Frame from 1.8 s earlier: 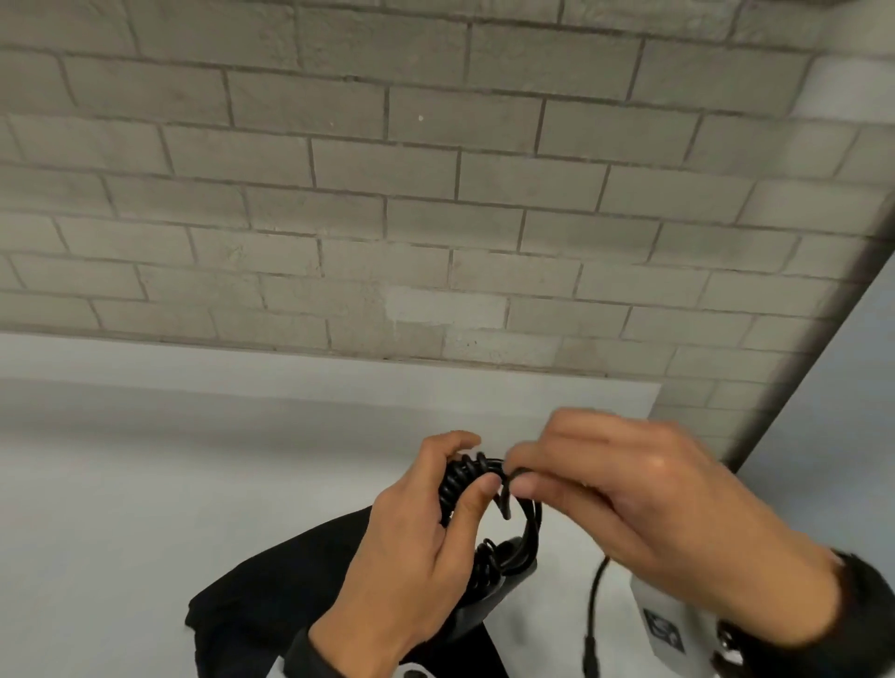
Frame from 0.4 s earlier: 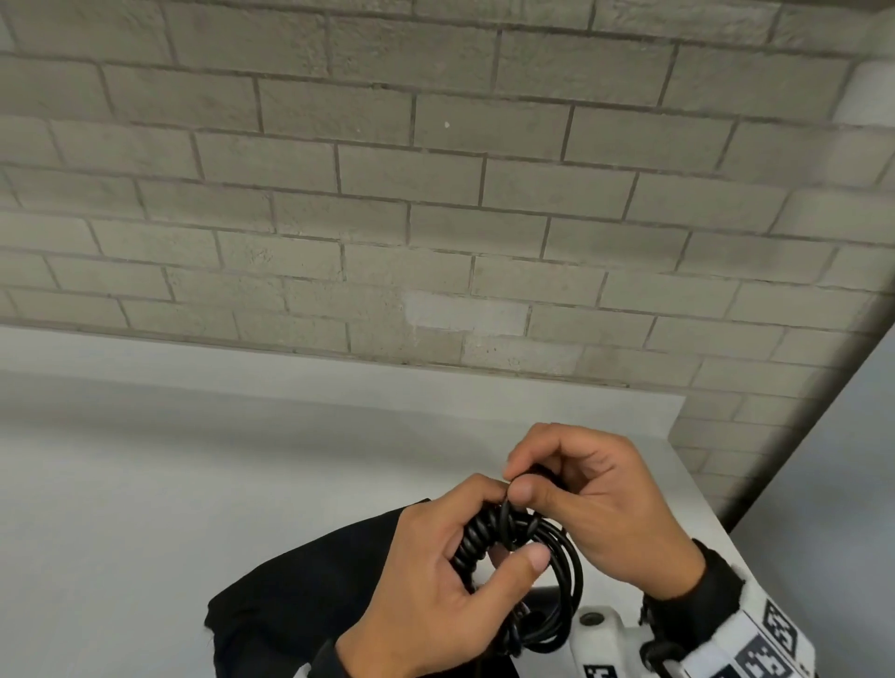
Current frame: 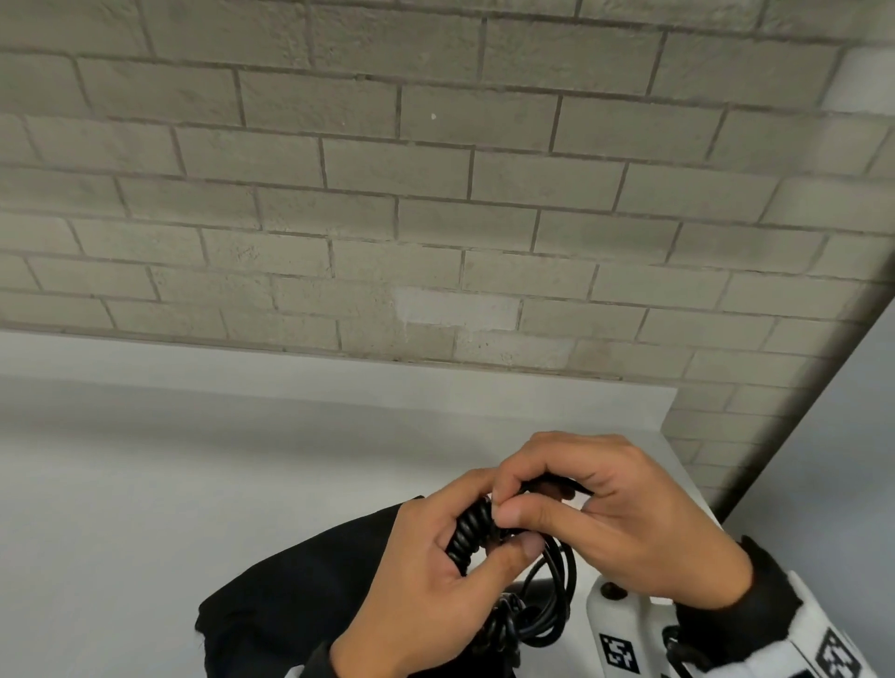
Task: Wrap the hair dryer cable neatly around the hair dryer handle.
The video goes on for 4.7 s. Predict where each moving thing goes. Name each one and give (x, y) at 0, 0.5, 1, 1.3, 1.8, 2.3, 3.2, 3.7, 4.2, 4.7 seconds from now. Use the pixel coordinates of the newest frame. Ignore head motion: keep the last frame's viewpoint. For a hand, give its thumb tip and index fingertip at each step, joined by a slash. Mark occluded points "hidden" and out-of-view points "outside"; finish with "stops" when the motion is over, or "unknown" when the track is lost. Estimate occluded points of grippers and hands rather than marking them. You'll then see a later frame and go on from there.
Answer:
black hair dryer with cord: (520, 608) (514, 617) (516, 601) (516, 595) (509, 584) (507, 589) (496, 569) (494, 561) (487, 551) (490, 550)
left hand: (538, 532)/(545, 499) (562, 598)/(520, 514) (521, 513)/(518, 515) (507, 504)/(523, 507) (486, 499)/(506, 495) (494, 500)/(512, 493) (501, 482)/(497, 466) (506, 483)/(498, 446) (497, 473)/(486, 432) (490, 473)/(481, 434)
right hand: (499, 508)/(494, 505) (555, 541)/(545, 540) (547, 515)/(548, 487) (524, 483)/(521, 461) (500, 523)/(488, 469) (513, 525)/(502, 521) (502, 519)/(499, 512) (495, 514)/(496, 512) (522, 541)/(503, 528) (594, 574)/(566, 567)

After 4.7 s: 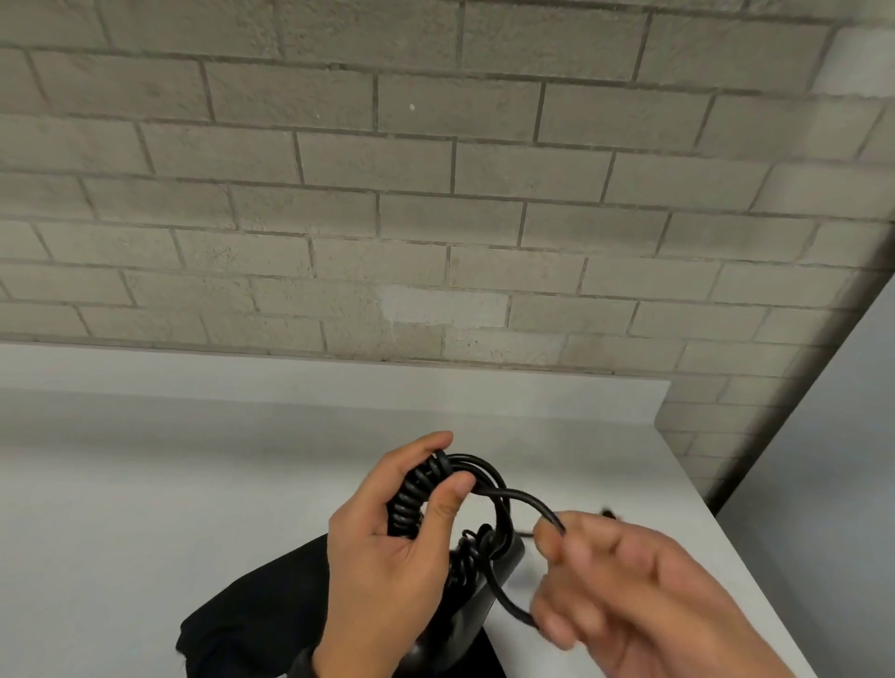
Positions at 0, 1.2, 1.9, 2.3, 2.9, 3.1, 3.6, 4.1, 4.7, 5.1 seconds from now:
black hair dryer with cord: (471, 573) (477, 582) (499, 580) (502, 591) (492, 596) (482, 591) (480, 586) (471, 567) stops
left hand: (473, 486)/(462, 445) (485, 491)/(476, 448) (523, 535)/(498, 473) (514, 520)/(509, 504) (493, 518)/(471, 438) (479, 504)/(480, 447) (483, 498)/(479, 470) (472, 476)/(466, 455) (460, 471)/(454, 449) (432, 465)/(440, 439)
right hand: (580, 606)/(553, 589) (757, 580)/(651, 532) (702, 451)/(636, 426) (598, 417)/(586, 386) (543, 473)/(538, 457) (502, 569)/(496, 504) (496, 568)/(483, 542) (479, 532)/(470, 523) (485, 569)/(496, 565) outside/(529, 646)

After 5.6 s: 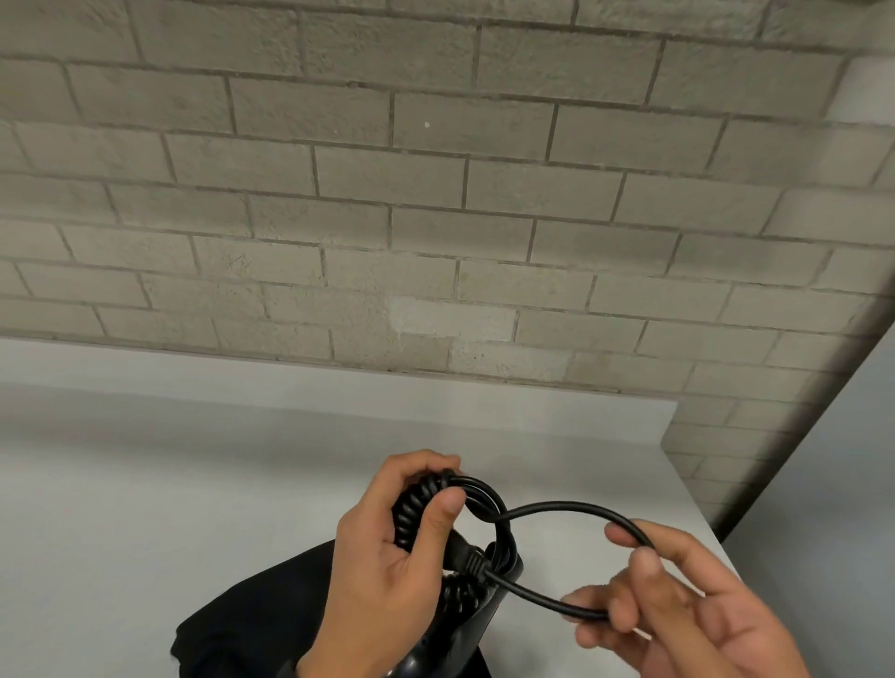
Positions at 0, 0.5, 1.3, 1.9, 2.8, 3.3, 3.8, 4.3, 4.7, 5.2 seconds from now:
black hair dryer with cord: (461, 597) (466, 599) (471, 605) (474, 624) (469, 617) hidden hidden hidden hidden hidden
left hand: (467, 496)/(464, 476) (477, 515)/(478, 488) (481, 519)/(470, 496) (482, 525)/(487, 507) (474, 498)/(453, 452) unknown
right hand: (668, 648)/(587, 547) (672, 566)/(595, 525) outside/(518, 666) (490, 545)/(528, 500) (482, 593)/(466, 524) unknown

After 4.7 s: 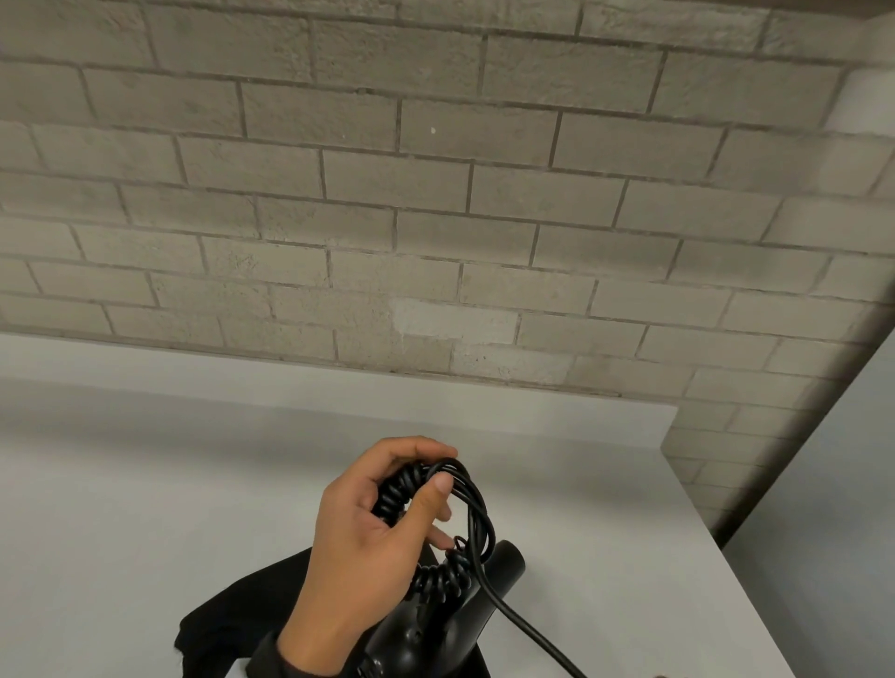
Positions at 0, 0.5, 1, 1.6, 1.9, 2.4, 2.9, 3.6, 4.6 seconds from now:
black hair dryer with cord: hidden hidden (444, 626) (442, 616) (440, 613) (443, 591) (440, 614) (456, 627) (465, 629)

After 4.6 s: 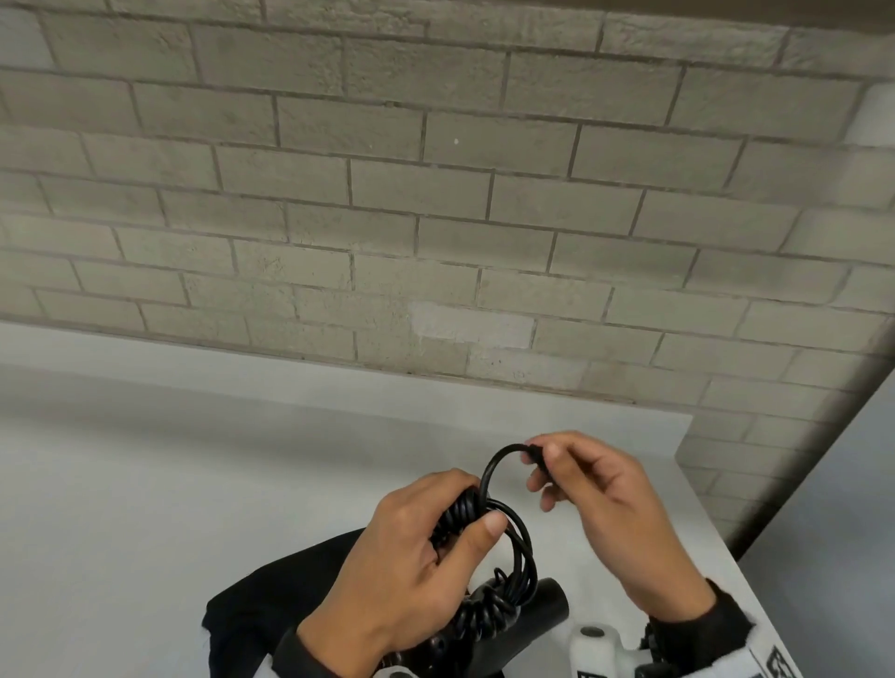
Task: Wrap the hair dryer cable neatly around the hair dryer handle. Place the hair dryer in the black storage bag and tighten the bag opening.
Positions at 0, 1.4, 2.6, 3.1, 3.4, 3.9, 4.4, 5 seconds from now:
black hair dryer with cord: (484, 611) (508, 630) (539, 675) (602, 663) (586, 590) (594, 578) (592, 588) (592, 588)
black drawstring storage bag: (271, 601) (271, 601) (271, 601) (271, 601) (271, 601) (271, 601) (271, 601) (329, 677)
left hand: (502, 519)/(488, 525) (541, 539)/(532, 525) (590, 605)/(573, 591) outside/(672, 622) outside outside outside outside
right hand: (548, 448)/(522, 454) (530, 541)/(487, 544) (584, 615)/(529, 623) unknown

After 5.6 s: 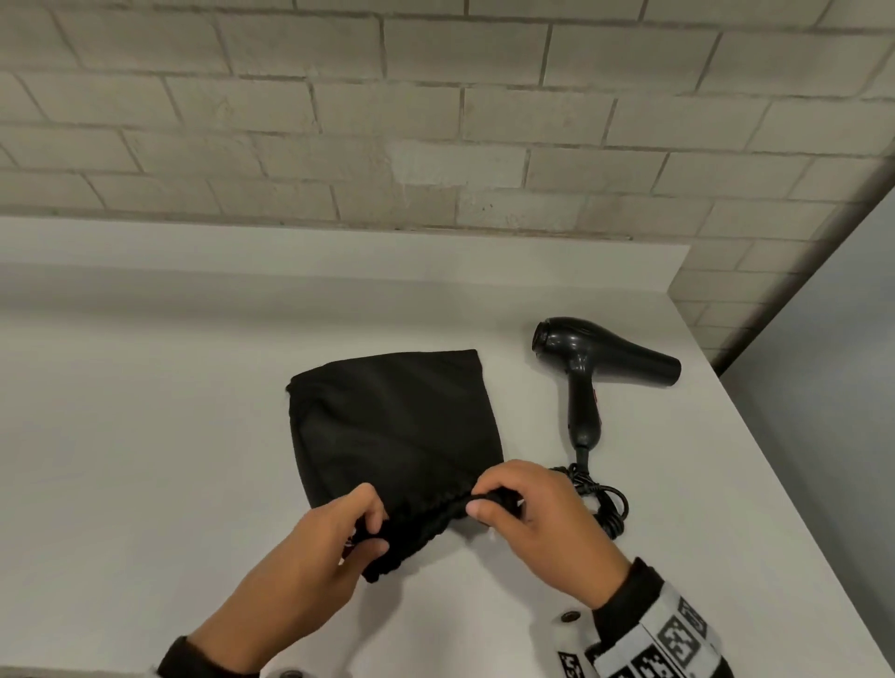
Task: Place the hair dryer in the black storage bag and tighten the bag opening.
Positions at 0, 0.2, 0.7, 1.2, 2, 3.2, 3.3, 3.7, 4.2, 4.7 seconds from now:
black hair dryer with cord: (583, 398) (583, 398) (583, 398) (581, 397) (589, 381) (530, 459) (545, 490) (515, 521) (503, 516) (506, 517)
black drawstring storage bag: (397, 440) (392, 442) (387, 446) (400, 443) (421, 396) (472, 362) (473, 366) (472, 377) (465, 379) (460, 370)
left hand: (377, 541)/(375, 540) (349, 534)/(377, 549) (402, 537)/(404, 481) (405, 501)/(396, 441) (424, 428)/(431, 377) (437, 460)/(468, 411) (456, 470)/(491, 420) (457, 480)/(496, 434) (456, 484)/(488, 439) (462, 486)/(488, 436)
right hand: (470, 504)/(471, 507) (466, 530)/(479, 513) (491, 525)/(453, 490) (565, 422)/(592, 404) (593, 435)/(576, 399) (524, 472)/(519, 464) (507, 458)/(505, 454) (493, 482)/(485, 447) (530, 526)/(521, 527) (528, 494)/(517, 508)

